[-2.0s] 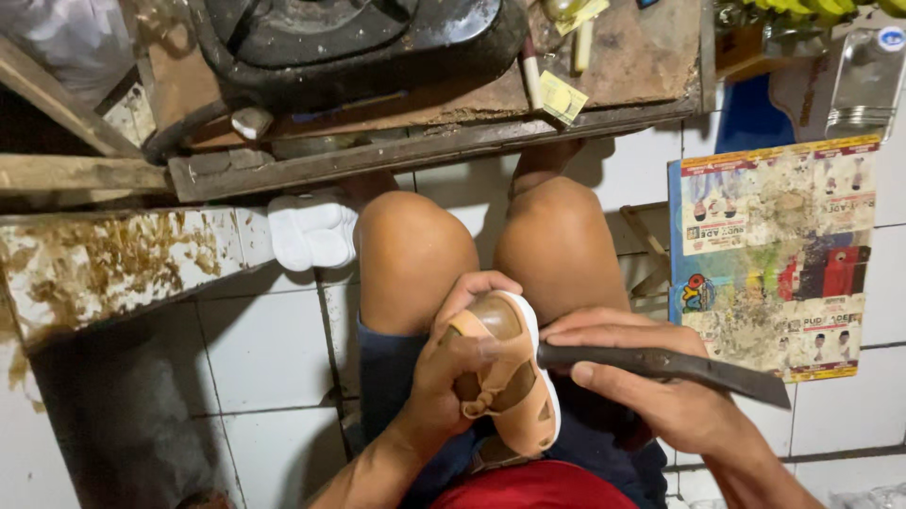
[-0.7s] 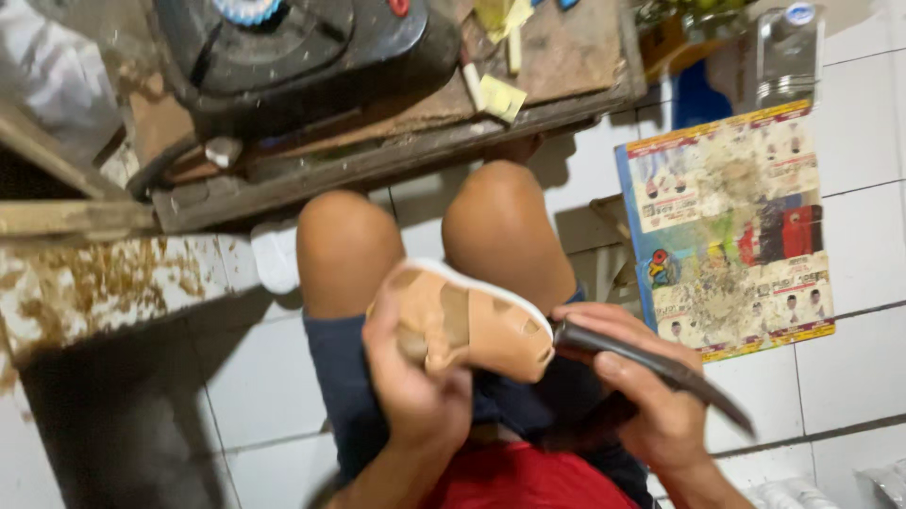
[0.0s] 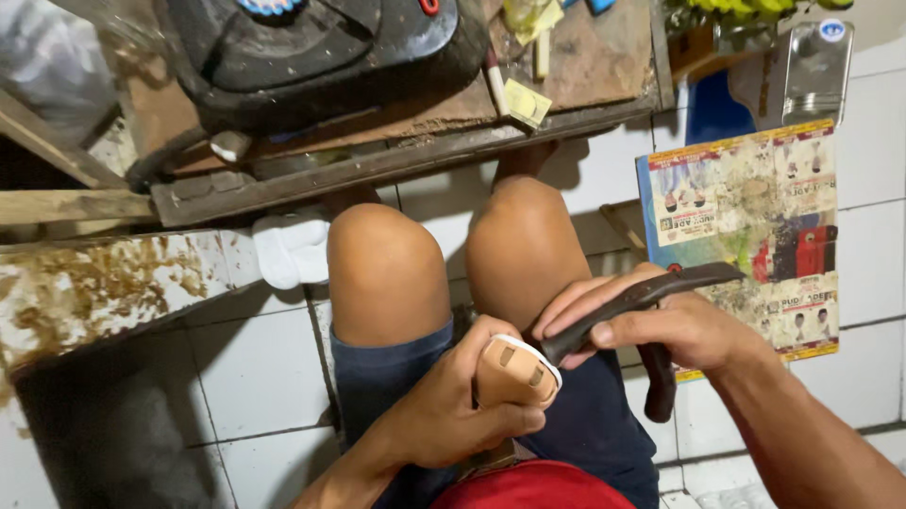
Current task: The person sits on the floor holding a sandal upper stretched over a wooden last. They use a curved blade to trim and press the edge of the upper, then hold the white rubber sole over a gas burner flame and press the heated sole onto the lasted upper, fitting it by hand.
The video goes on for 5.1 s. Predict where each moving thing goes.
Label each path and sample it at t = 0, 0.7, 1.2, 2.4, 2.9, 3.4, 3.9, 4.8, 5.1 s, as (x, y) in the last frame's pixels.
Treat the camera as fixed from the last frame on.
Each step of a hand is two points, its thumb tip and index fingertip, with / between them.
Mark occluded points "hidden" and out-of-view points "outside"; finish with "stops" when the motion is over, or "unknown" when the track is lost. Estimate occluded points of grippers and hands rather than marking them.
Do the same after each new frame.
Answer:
tan sandal with white sole on a last: (512, 379) (492, 393) (490, 391) (498, 374) (495, 376) (493, 364) (495, 369) (496, 367) (486, 358)
dark cobbler's hammer with curved blade: (644, 300) (629, 291) (630, 306) (633, 426) (670, 389) (667, 423) (660, 380) (664, 400) (646, 384)
left hand: (539, 419)/(526, 355) (490, 363)/(509, 338) (495, 363)/(512, 343) (482, 329)/(511, 324) (466, 325)/(495, 318) (478, 322)/(509, 321) (494, 331)/(499, 312) (488, 331)/(501, 312) (485, 329)/(487, 304)
right hand: (606, 335)/(561, 330) (606, 326)/(553, 322) (589, 349)/(547, 334) (563, 409)/(560, 352) (637, 383)/(584, 361) (597, 417)/(576, 386) (593, 395)/(565, 368) (602, 416)/(567, 385) (582, 388)/(555, 362)

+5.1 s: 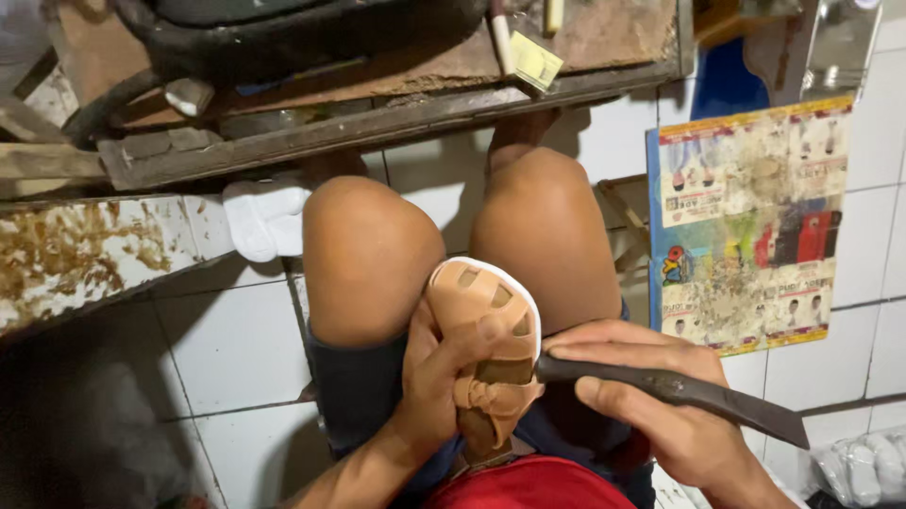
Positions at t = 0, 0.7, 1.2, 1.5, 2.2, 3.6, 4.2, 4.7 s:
tan sandal with white sole on a last: (487, 353) (490, 364) (495, 358) (503, 347) (533, 358) (447, 265) (433, 262) (442, 288)
dark cobbler's hammer with curved blade: (665, 387) (665, 346) (685, 332) (690, 319) (703, 289) (651, 401) (647, 410) (666, 365)
left hand: (488, 322)/(489, 292) (493, 337)/(494, 299) (524, 358)/(508, 320) (538, 369)/(517, 327) (571, 380)/(541, 345) (468, 248)/(435, 210) (449, 255)/(432, 218) (496, 312)/(403, 245)
right hand: (594, 388)/(562, 358) (614, 354)/(566, 327) (617, 357)/(577, 328) (622, 346)/(577, 320) (629, 353)/(581, 334) (587, 365)/(570, 312) (581, 373)/(564, 317) (595, 377)/(555, 347)

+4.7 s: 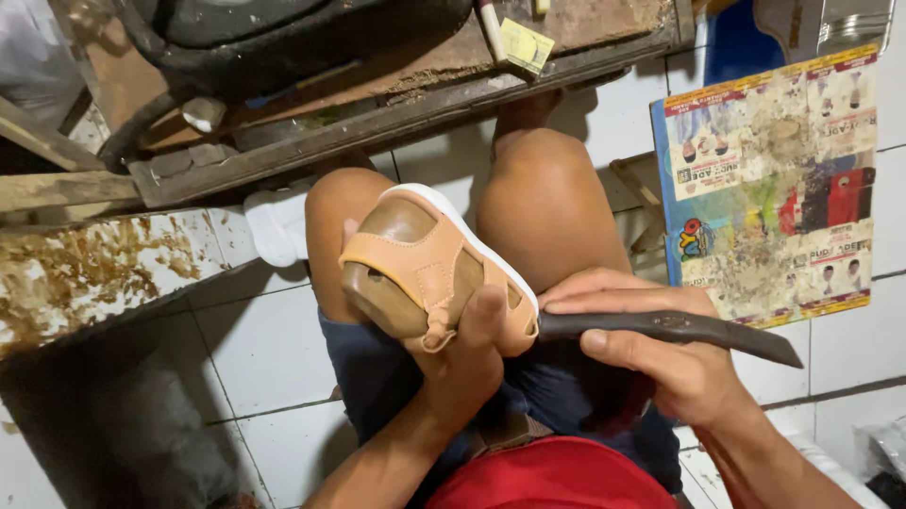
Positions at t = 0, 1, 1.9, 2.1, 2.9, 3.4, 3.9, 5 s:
tan sandal with white sole on a last: (439, 269) (477, 324) (475, 305) (470, 306) (480, 323) (479, 312) (542, 339) (570, 408)
dark cobbler's hammer with curved blade: (665, 328) (686, 334) (665, 302) (655, 293) (658, 287) (680, 280) (713, 228) (753, 285)
left hand: (492, 287)/(400, 231) (450, 330)/(435, 238) (465, 295)/(475, 224) (456, 294)/(474, 225) (470, 314)/(478, 236) (505, 337)/(499, 251) (592, 438)/(547, 262) (618, 504)/(598, 355)
right hand: (595, 345)/(556, 319) (626, 346)/(580, 330) (576, 329)/(543, 305) (576, 323)/(538, 300) (599, 304)/(553, 284) (578, 306)/(541, 289) (688, 212)/(715, 182) (577, 479)/(578, 318)

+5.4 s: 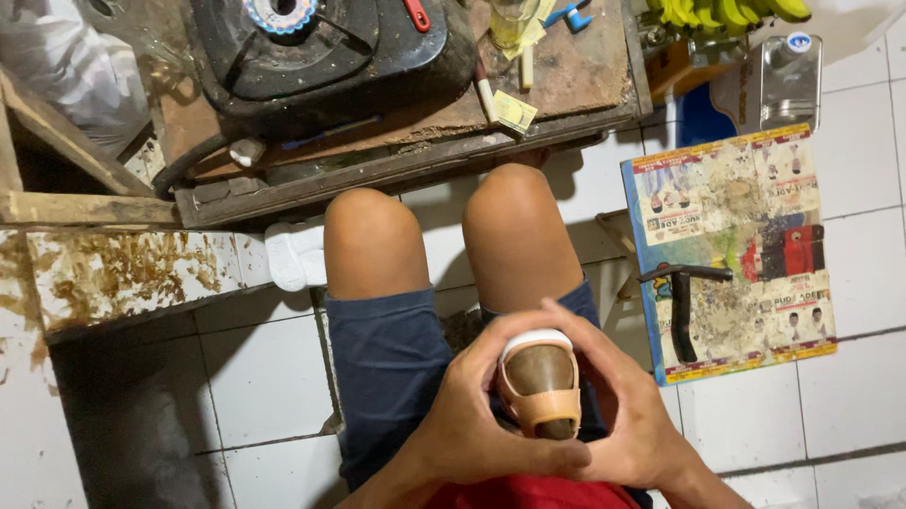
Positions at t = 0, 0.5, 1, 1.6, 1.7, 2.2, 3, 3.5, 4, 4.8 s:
tan sandal with white sole on a last: (539, 382) (548, 384) (508, 331) (478, 311) (476, 311) (458, 309) (468, 293) (464, 296) (461, 290) (523, 346)
dark cobbler's hammer with curved blade: (681, 288) (681, 288) (681, 288) (681, 288) (681, 288) (677, 282) (628, 305) (618, 294) (611, 308) (681, 294)
left hand: (572, 466)/(550, 324) (580, 449)/(553, 302) (502, 350)/(489, 257) (473, 331)/(441, 242) (478, 332)/(440, 240) (442, 299)/(429, 254) (455, 278)/(440, 239) (459, 292)/(434, 240) (467, 299)/(429, 240) (549, 365)/(502, 293)
right hand: (554, 455)/(551, 312) (551, 456)/(537, 333) (587, 300)/(554, 244) (566, 324)/(506, 280) (562, 318)/(512, 274) (658, 287)/(693, 242) (575, 325)/(545, 312) (570, 321)/(532, 315) (544, 319)/(526, 298) (661, 279)/(683, 263)

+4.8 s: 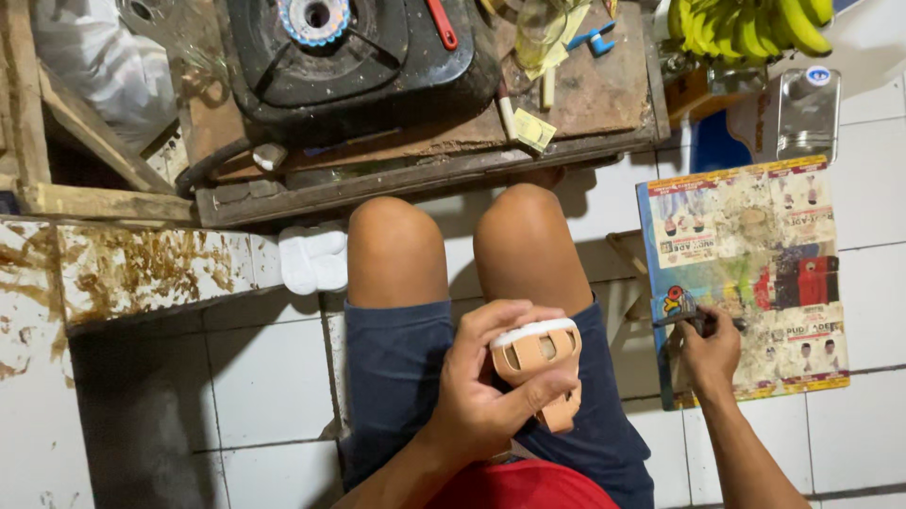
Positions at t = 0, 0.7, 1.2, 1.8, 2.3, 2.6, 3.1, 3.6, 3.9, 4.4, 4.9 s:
tan sandal with white sole on a last: (539, 365) (496, 363) (528, 332) (528, 330) (452, 341) (462, 337) (477, 363) (546, 347) (571, 342) (591, 336) (570, 421)
dark cobbler's hammer with curved blade: (694, 320) (689, 329) (663, 323) (670, 287) (669, 336) (664, 389) (657, 403) (692, 291) (700, 300) (701, 316) (701, 316)
left hand: (565, 386)/(520, 311) (497, 351)/(490, 294) (545, 373)/(533, 313) (540, 371)/(529, 318) (428, 418)/(397, 229) (405, 335)/(422, 250) (473, 380)/(463, 284) (566, 409)/(542, 285) (609, 423)/(577, 287) (645, 410)/(601, 265) (609, 497)/(601, 372)
right hand: (673, 303)/(697, 288) (670, 321)/(687, 297) (620, 336)/(578, 322) (600, 326)/(564, 307) (652, 317)/(602, 302) (637, 395)/(582, 360) (587, 405)/(556, 378) (648, 264)/(640, 232) (674, 273)/(700, 256) (587, 411)/(622, 347) (575, 494)/(580, 340)

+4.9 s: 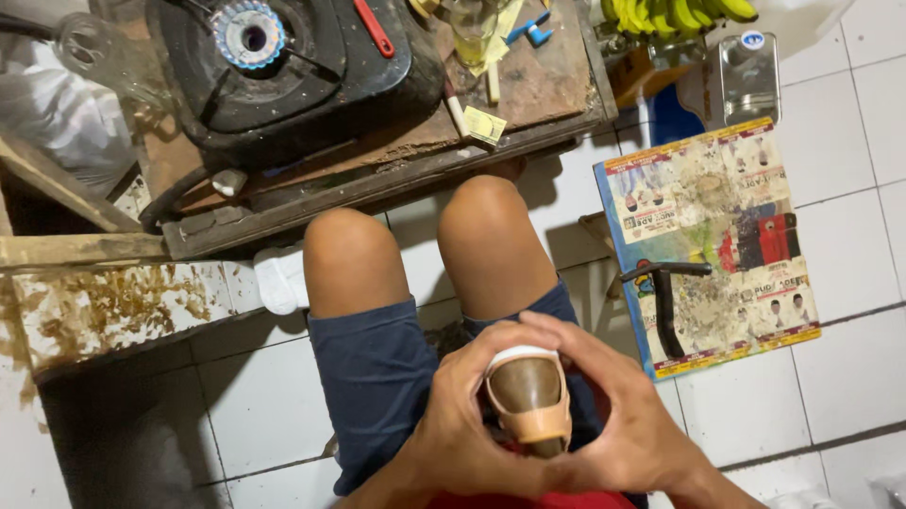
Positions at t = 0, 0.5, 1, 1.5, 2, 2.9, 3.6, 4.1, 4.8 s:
tan sandal with white sole on a last: (528, 399) (519, 408) (520, 408) (504, 427) (489, 442) (493, 441) (457, 345) (422, 327) outside
left hand: (568, 466)/(549, 348) (557, 483)/(525, 305) (552, 489)/(513, 305) (461, 496)/(478, 352) (490, 466)/(491, 375) (495, 447)/(496, 374) (449, 397)/(468, 321) (430, 365)/(418, 303) outside/(120, 503)
right hand: (542, 468)/(533, 321) (509, 458)/(532, 340) (541, 483)/(542, 306) (550, 475)/(519, 393) (544, 390)/(502, 333) (525, 407)/(486, 366) (520, 299)/(488, 275) (490, 343)/(458, 305) (196, 445)/(110, 413)

